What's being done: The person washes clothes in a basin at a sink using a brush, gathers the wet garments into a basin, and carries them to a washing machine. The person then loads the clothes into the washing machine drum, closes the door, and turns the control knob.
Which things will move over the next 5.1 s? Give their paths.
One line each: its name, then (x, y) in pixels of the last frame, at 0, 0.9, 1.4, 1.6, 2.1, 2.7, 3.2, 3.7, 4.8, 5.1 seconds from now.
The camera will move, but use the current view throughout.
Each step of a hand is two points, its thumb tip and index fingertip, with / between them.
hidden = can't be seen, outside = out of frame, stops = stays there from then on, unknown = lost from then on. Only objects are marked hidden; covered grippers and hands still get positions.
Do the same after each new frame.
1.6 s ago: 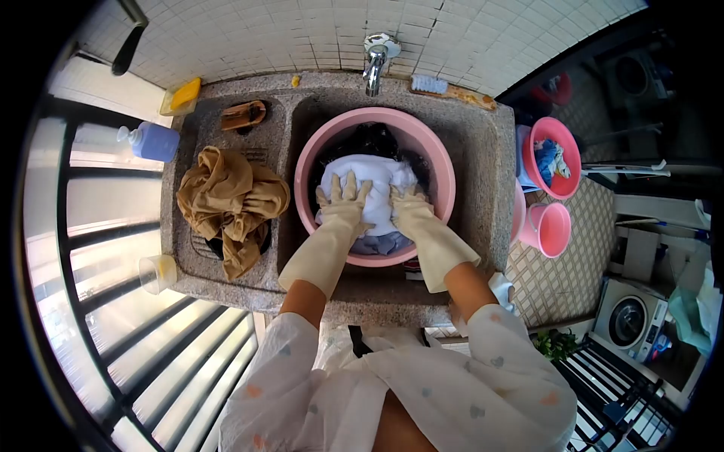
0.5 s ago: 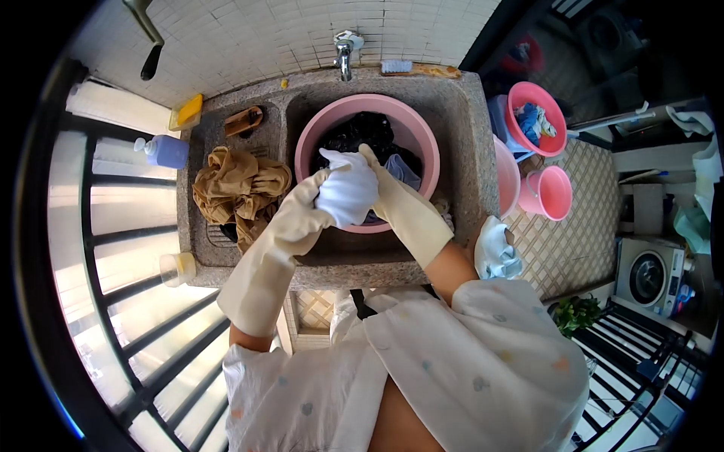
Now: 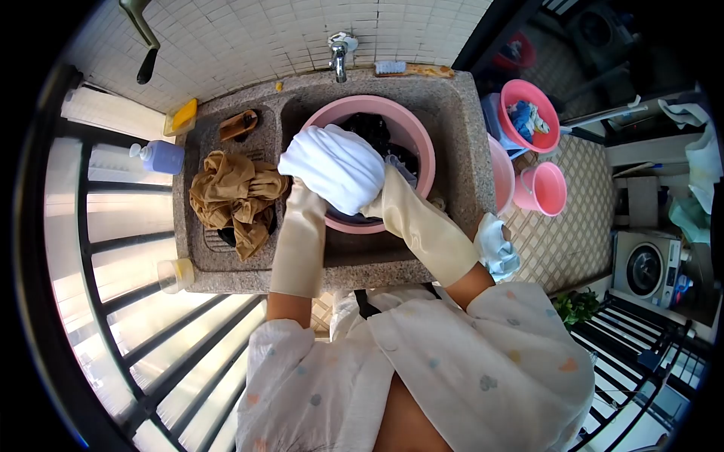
white garment: (334, 167) (337, 163) (366, 162) (349, 160) (535, 135) (503, 176) hidden hidden hidden hidden
lavender-blue garment: (398, 172) (398, 172) (398, 172) (398, 172) (398, 172) (398, 172) (351, 195) (363, 157) (357, 161) (355, 161)
left hand: (307, 143)/(312, 136) (342, 139)/(353, 138) (362, 155)/(360, 149) (374, 140)/(369, 137) (492, 114)/(487, 110) (357, 177)/(351, 175) (331, 191)/(328, 175) (343, 157)/(343, 141) (334, 133)/(356, 132) (346, 132)/(369, 129)
right hand: (336, 139)/(314, 145) (352, 166)/(350, 154) (353, 218)/(343, 216) (355, 206)/(343, 202) (531, 164)/(536, 136) (532, 162)/(526, 163) (382, 201)/(381, 187) (405, 149)/(402, 140) (350, 139)/(360, 130) (343, 155)/(347, 145)

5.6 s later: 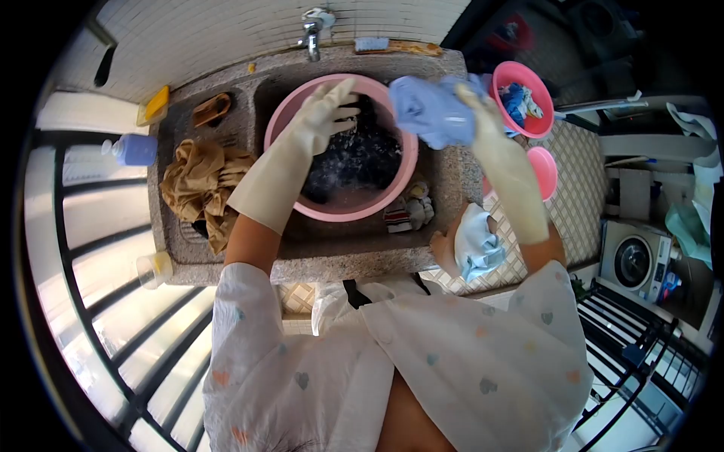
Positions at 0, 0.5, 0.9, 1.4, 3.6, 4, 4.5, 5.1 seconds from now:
lavender-blue garment: (432, 111) (495, 152) hidden hidden hidden hidden hidden hidden
black garment with white label: (356, 156) (339, 138) (335, 147) (333, 146) (304, 175) (324, 184) (455, 123) (491, 172)
tan shorts: (204, 184) (204, 184) (204, 184) (204, 184) (204, 184) (204, 184) (204, 184) (192, 156)
left hand: (350, 87)/(345, 90) (362, 186)/(369, 171) (313, 175)/(306, 155) (307, 197)/(314, 172) (303, 155)/(308, 154) (328, 163)/(333, 159) (253, 144)/(241, 120) (157, 142)/(157, 142)
right hand: (461, 85)/(458, 78) (517, 153)/(518, 152) (380, 121)/(381, 106) (368, 147)/(374, 143) (335, 171)/(343, 162) (349, 181)/(348, 179) (462, 115)/(450, 95) (510, 153)/(511, 137)

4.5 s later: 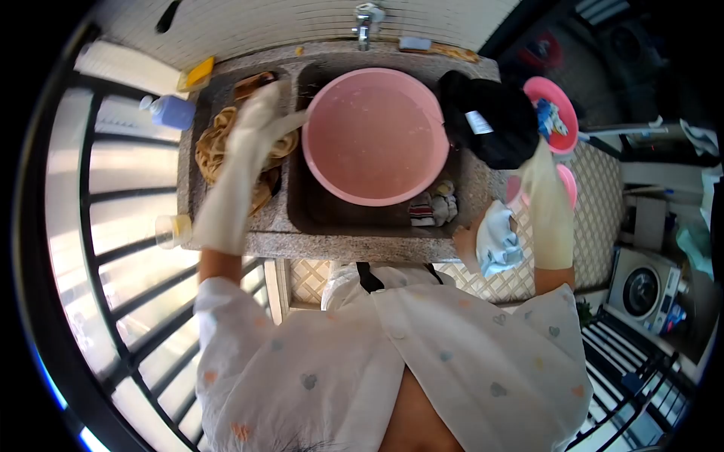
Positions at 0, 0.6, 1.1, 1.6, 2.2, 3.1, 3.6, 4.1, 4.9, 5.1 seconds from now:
black garment with white label: (490, 119) (516, 179) stops
tan shorts: (226, 149) (243, 113) (392, 105) (375, 137) (374, 150) (378, 96) (370, 130) (374, 132) (376, 109) (370, 78)
left hand: (300, 114)/(290, 92) (211, 93)/(209, 95) (359, 91)/(374, 67) (370, 179)/(358, 131) (352, 136)/(362, 123) (346, 108)/(343, 108) (345, 121)/(336, 97) (364, 163)/(367, 130) (310, 96)/(329, 89) (297, 33)/(316, 18)
right hand: (496, 111)/(486, 95) (535, 158)/(537, 143) (422, 47)/(425, 15) (373, 154)/(368, 122) (402, 144)/(380, 128) (440, 15)/(428, 23) (413, 114)/(423, 109) (395, 155)/(404, 137) (460, 75)/(443, 61) (490, 18)/(477, 4)

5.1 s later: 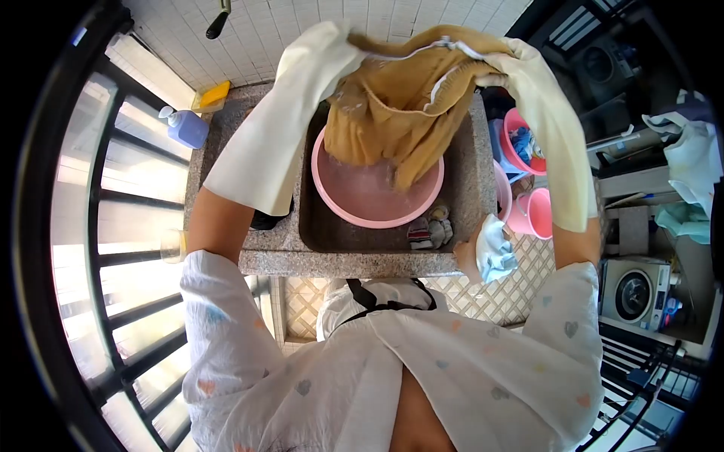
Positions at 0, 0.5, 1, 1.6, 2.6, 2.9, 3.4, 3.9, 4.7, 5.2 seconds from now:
tan shorts: (402, 102) (397, 120) (511, 65) (421, 89) (386, 138) (366, 131) (373, 140) (404, 156) (504, 186) hidden
small black garment: (267, 218) (267, 218) (267, 218) (267, 218) (267, 218) (267, 218) (267, 218) (267, 218) (269, 183) (373, 137)
left hand: (340, 62)/(353, 52) (377, 73)/(358, 42) (415, 111)/(404, 99) (392, 28)/(382, 25) (363, 130)/(361, 120) (341, 124)/(344, 110) (378, 128)/(382, 116) (401, 151)/(399, 147) (251, 192)/(247, 185) (330, 151)/(336, 146)
right hand: (483, 58)/(473, 48) (408, 76)/(416, 75) (583, 43)/(577, 36) (490, 153)/(493, 153) (388, 148)/(414, 122) (427, 150)/(419, 148) (403, 124)/(405, 117) (431, 134)/(428, 129) (523, 181)/(529, 171) (393, 125)/(402, 120)

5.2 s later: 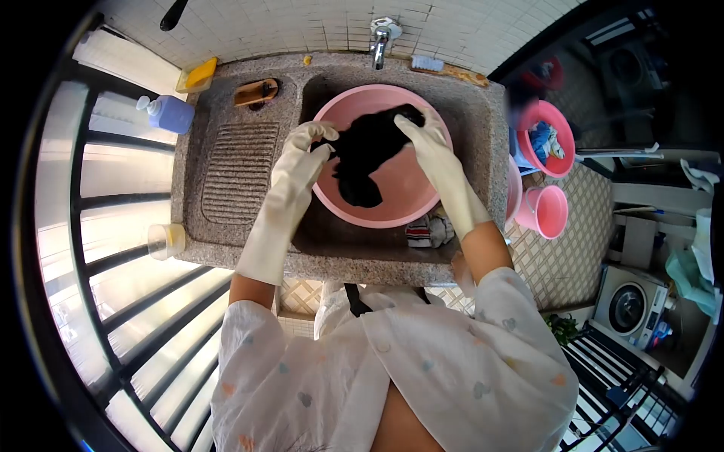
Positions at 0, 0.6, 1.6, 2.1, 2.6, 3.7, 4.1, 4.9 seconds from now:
small black garment: (368, 147) (372, 170) (372, 125) (359, 115) (378, 149) (389, 143) (377, 153) (358, 154)
left hand: (319, 149)/(328, 143) (347, 181)/(361, 161) (350, 105)/(350, 111) (311, 91)/(302, 86) (297, 118)/(293, 117) (379, 161)/(368, 138) (364, 176)/(364, 149) (352, 116)/(372, 116)
right hand: (398, 120)/(410, 111) (382, 169)/(383, 143) (382, 85)/(389, 98) (454, 117)/(451, 113) (465, 112)/(463, 115) (406, 152)/(409, 129) (406, 127)/(379, 140) (360, 159)/(372, 152)

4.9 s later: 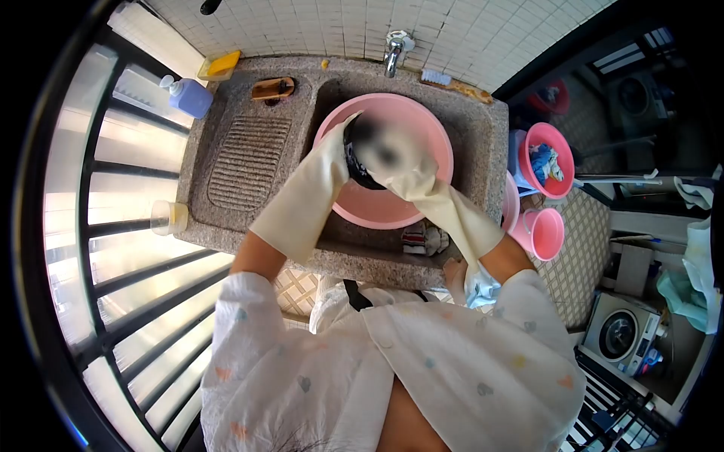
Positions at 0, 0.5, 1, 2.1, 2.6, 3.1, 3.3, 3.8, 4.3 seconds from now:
small black garment: (364, 153) (380, 152) (349, 170) (553, 301) (499, 219) stops
pale pink laundry basin: (510, 203) (510, 203) (510, 203) (510, 203) (510, 203) (522, 240) (550, 280) (608, 352) (633, 347)
left hand: (362, 117)/(380, 119) (387, 166)/(380, 159) (358, 153)/(362, 158) (564, 261)/(561, 250) (471, 243)/(458, 238) (462, 252)/(458, 245) (494, 276)/(489, 277) (577, 325)/(573, 320) (621, 319)/(620, 312)
right hand: (366, 154)/(377, 150) (353, 202)/(349, 191) (344, 217)/(344, 204) (555, 303)/(561, 292) (504, 236)/(508, 238) (508, 260)/(507, 257) (528, 299)/(528, 295) (587, 365)/(584, 364) (617, 355)/(613, 354)

